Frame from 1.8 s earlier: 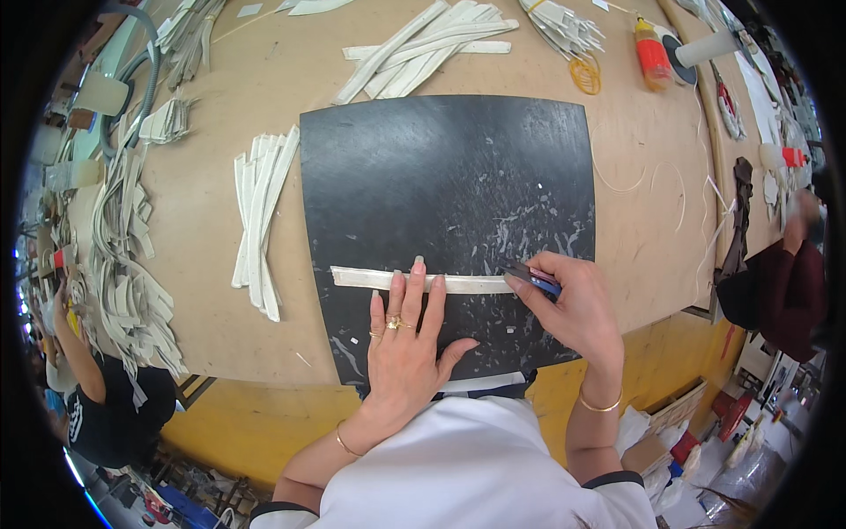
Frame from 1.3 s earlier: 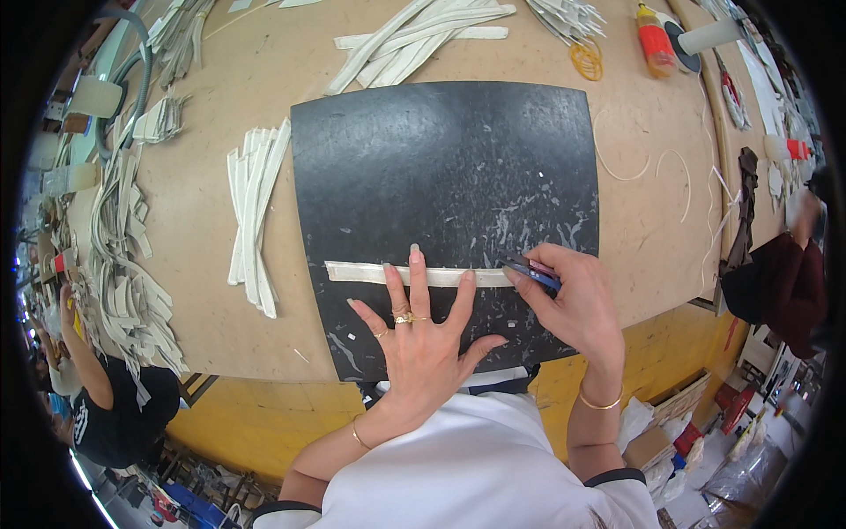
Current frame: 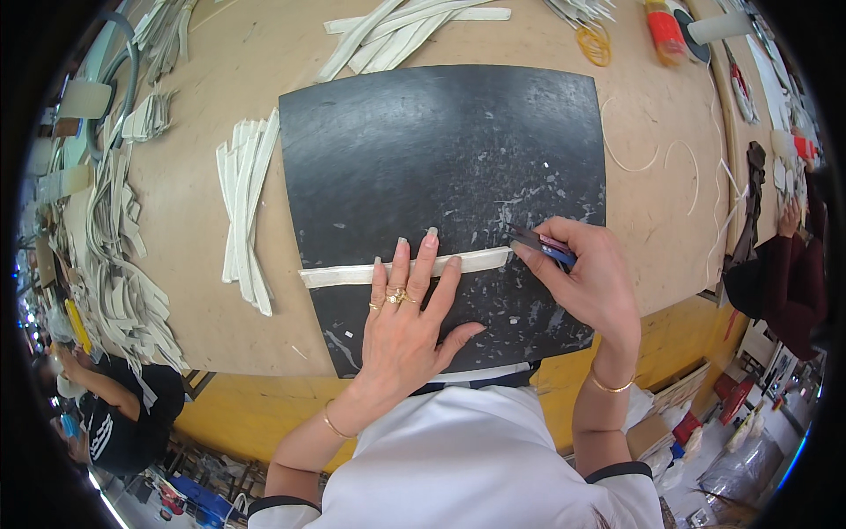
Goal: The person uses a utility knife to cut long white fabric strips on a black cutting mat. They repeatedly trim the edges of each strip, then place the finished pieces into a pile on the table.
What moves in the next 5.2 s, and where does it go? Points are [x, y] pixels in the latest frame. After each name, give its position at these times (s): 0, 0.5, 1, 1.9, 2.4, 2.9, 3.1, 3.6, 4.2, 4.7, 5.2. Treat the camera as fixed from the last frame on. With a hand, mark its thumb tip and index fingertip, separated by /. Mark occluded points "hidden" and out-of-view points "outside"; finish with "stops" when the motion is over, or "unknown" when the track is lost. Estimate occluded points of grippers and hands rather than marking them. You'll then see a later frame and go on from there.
blue-handled thread snips: [543, 247] [539, 248] [534, 249] [524, 239] [502, 275] [491, 281] [493, 276] [715, 289] [448, 198] [446, 209] [453, 228]
long white fabric strip: [406, 270] [407, 269] [404, 263] [449, 262] [466, 249] [460, 255] [468, 256] [467, 250] [476, 270] [466, 271] [446, 255]
thin white tape: hidden hidden hidden hidden hidden hidden hidden [555, 227] [605, 273] [580, 283] [581, 275]
left hand: [477, 326]/[455, 261] [495, 320]/[473, 256] [498, 316]/[487, 251] [440, 265]/[481, 223] [438, 263]/[477, 220] [440, 262]/[482, 228] [451, 259]/[481, 223] [420, 224]/[379, 193] [392, 255]/[394, 220] [400, 262]/[401, 222] [400, 266]/[396, 225]
right hand: [522, 250]/[541, 253] [519, 249]/[536, 248] [523, 254]/[535, 249] [517, 242]/[522, 221] [507, 261]/[500, 237] [512, 277]/[494, 241] [513, 277]/[496, 235] [697, 283]/[707, 260] [423, 202]/[462, 199] [423, 214]/[453, 227] [430, 232]/[456, 241]

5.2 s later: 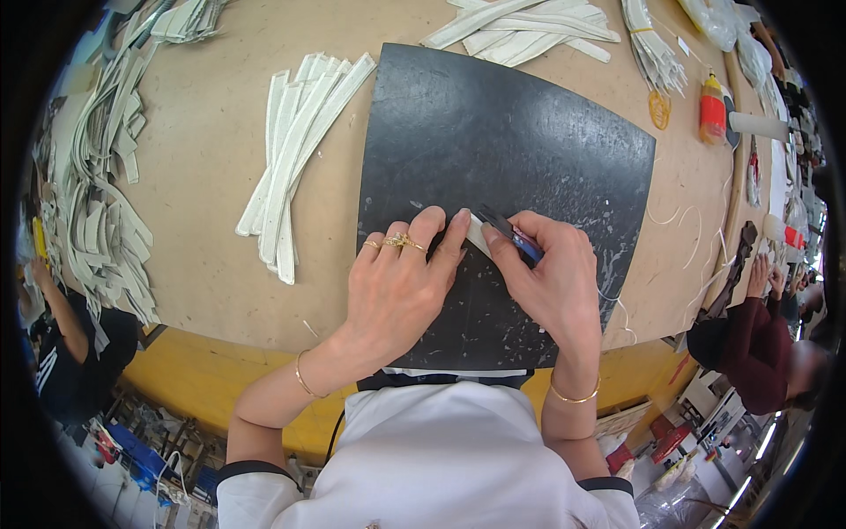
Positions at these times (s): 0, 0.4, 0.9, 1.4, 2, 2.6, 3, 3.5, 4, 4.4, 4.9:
blue-handled thread snips: [512, 234] [509, 234] [574, 261] [709, 281] [491, 250] [482, 214] [485, 210] [461, 217] [473, 218] [462, 220] [537, 224]
long white fabric strip: [500, 258] [497, 257] [490, 227] [498, 246] [482, 241] [461, 232] [458, 233] [443, 233] [456, 233] [462, 233] [471, 235]
thin white tape: [617, 303] [616, 300] [614, 269] [612, 246] [619, 252] [639, 293] [620, 272] [618, 271] [623, 279] [615, 273] [494, 226]
left hand: [445, 258]/[460, 217] [441, 258]/[459, 217] [418, 248]/[416, 199] [437, 285]/[411, 227] [458, 290]/[439, 237] [472, 287]/[451, 232] [467, 293]/[424, 230] [467, 292]/[410, 228] [460, 288]/[415, 226] [453, 285]/[413, 224] [451, 283]/[416, 224]
right hand: [492, 232]/[508, 246] [491, 234]/[506, 248] [554, 261]/[563, 269] [696, 266]/[702, 267] [481, 262]/[503, 244] [453, 228]/[487, 236] [457, 221]/[484, 230] [435, 219]/[483, 243] [456, 231]/[482, 235] [451, 229]/[473, 235] [514, 227]/[535, 233]

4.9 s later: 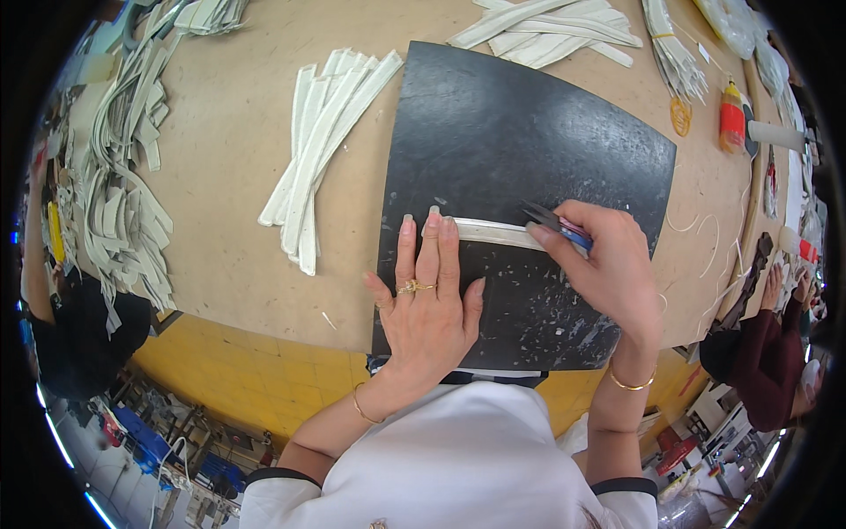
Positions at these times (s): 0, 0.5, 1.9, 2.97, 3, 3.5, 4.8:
blue-handled thread snips: [558, 226] [592, 235] [588, 251] [596, 267] [602, 271] [623, 275] [571, 262]
thin white tape: [516, 226] [545, 232] [550, 239] [555, 252] [562, 255] [589, 260] [564, 304]
left hand: [470, 281]/[439, 221] [474, 281]/[454, 223] [515, 299]/[510, 229] [504, 317]/[506, 245] [505, 316]/[502, 241] [508, 298]/[486, 223] [523, 313]/[524, 240]
right hand: [536, 228]/[556, 234] [568, 237]/[583, 244] [571, 250]/[584, 259] [576, 265]/[586, 267] [580, 266]/[590, 269] [602, 269]/[608, 278] [548, 275]/[577, 254]

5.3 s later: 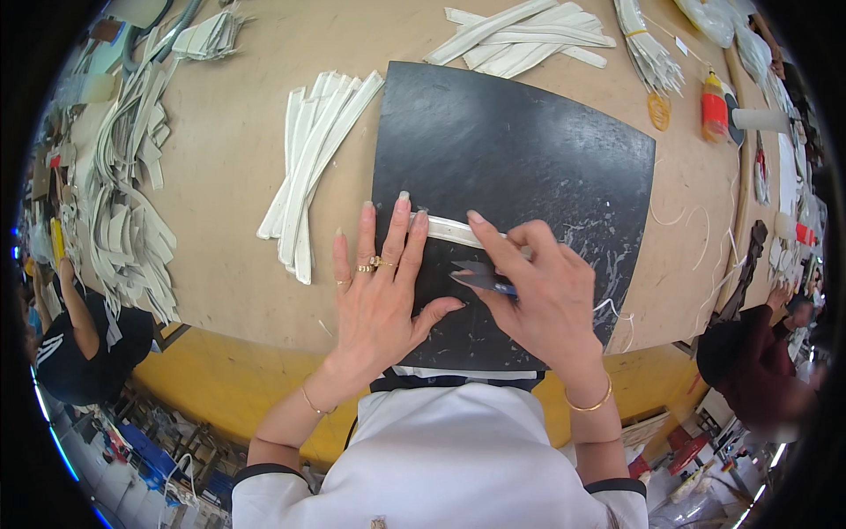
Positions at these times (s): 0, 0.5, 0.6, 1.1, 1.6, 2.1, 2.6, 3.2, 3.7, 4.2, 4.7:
blue-handled thread snips: [486, 279] [474, 285] [472, 285] [468, 283] [478, 288] [462, 285] [555, 287] [546, 268] [533, 249] [538, 246] [528, 241]
long white fabric strip: [481, 237] [495, 244] [494, 245] [489, 241] [495, 243] [495, 244] [473, 237] [470, 237] [467, 234] stops
thin white tape: [605, 304] [605, 304] [605, 304] [605, 304] [605, 304] [605, 304] [550, 297] [629, 326] [518, 301] [623, 329] [620, 330]
left hand: [458, 302]/[418, 216] [458, 300]/[419, 223] [455, 299]/[420, 225] [404, 269]/[428, 222] [402, 265]/[424, 219] [401, 259]/[419, 216] [470, 295]/[491, 244] [461, 297]/[483, 234] [459, 292]/[478, 232] [463, 296]/[483, 248] [460, 297]/[481, 251]
right hand: [479, 282]/[480, 221] [473, 290]/[460, 230] [474, 295]/[461, 231] [466, 291]/[452, 219] [468, 297]/[472, 230] [464, 294]/[479, 236] [519, 291]/[551, 275] [512, 265]/[534, 273] [502, 257]/[521, 269] [502, 242]/[524, 264] [504, 240]/[520, 256]

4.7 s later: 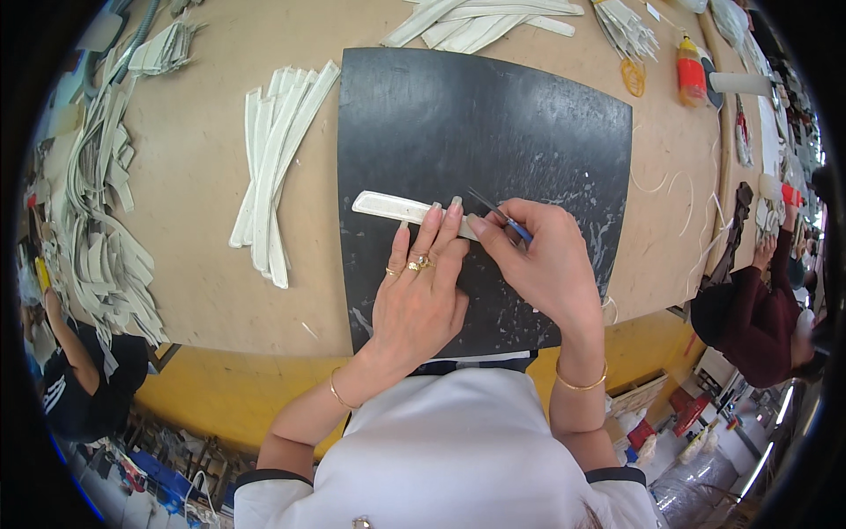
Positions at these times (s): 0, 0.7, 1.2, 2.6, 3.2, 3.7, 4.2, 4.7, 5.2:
blue-handled thread snips: [506, 220] [567, 256] [556, 258] [560, 263] [554, 264] stops
thin white tape: [611, 304] hidden hidden hidden hidden hidden [623, 313] stops
left hand: [442, 283]/[459, 234] [438, 281]/[466, 219] [454, 289]/[484, 233] [452, 286]/[478, 227] [467, 292]/[498, 233] [479, 304]/[509, 247] [481, 303]/[504, 240] unknown
right hand: [481, 221]/[500, 236] [535, 250]/[546, 263] [531, 252]/[541, 266] [536, 254]/[545, 265] [536, 253]/[549, 261] [535, 258]/[546, 266] [531, 255]/[546, 270] [538, 262]/[553, 281] [537, 262]/[553, 280]

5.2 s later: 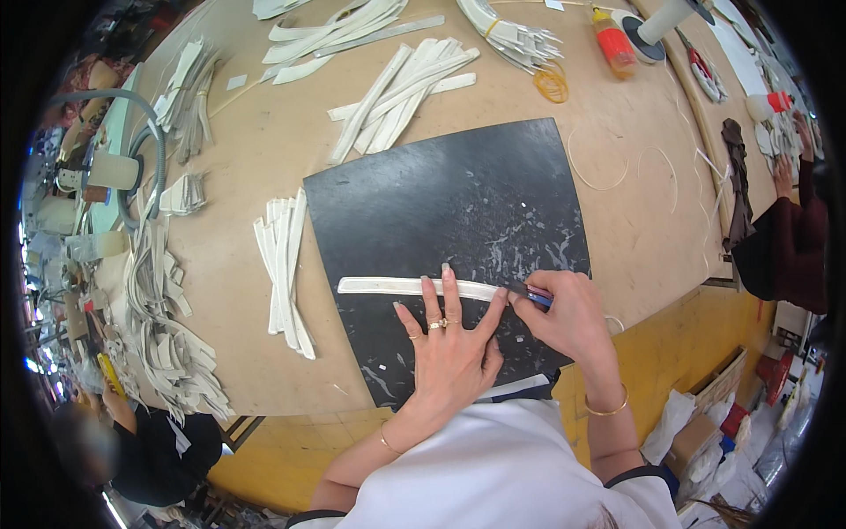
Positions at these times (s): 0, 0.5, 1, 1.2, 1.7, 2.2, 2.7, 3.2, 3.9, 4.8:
blue-handled thread snips: [531, 295] [533, 290] [532, 289] [531, 286] [528, 277] [517, 256] [542, 272] [532, 280] [531, 278] [538, 201]
long white fabric strip: [426, 287] [427, 280] [426, 278] [426, 276] [427, 285] [473, 325] [478, 323] [482, 335] [489, 332] [448, 290]
thin white tape: [615, 321] [615, 325] [616, 324] [617, 326] [590, 301] [556, 272] [516, 240] [530, 249] [527, 250] hidden
left hand: [490, 341]/[499, 293] [446, 320]/[418, 274] [454, 323]/[447, 282] [455, 324]/[445, 279] [484, 287]/[487, 257] [482, 271]/[492, 266] [487, 273]/[494, 263] [500, 284]/[507, 280] [499, 283]/[511, 281] [468, 308]/[442, 251]
right hand: [517, 295]/[539, 307] [516, 292]/[537, 305] [515, 289]/[538, 301] [514, 286]/[538, 296] [520, 281]/[532, 273] [511, 264]/[511, 246] [531, 285]/[533, 257] [527, 290]/[531, 269] [524, 290]/[526, 266] [516, 202]/[517, 186]

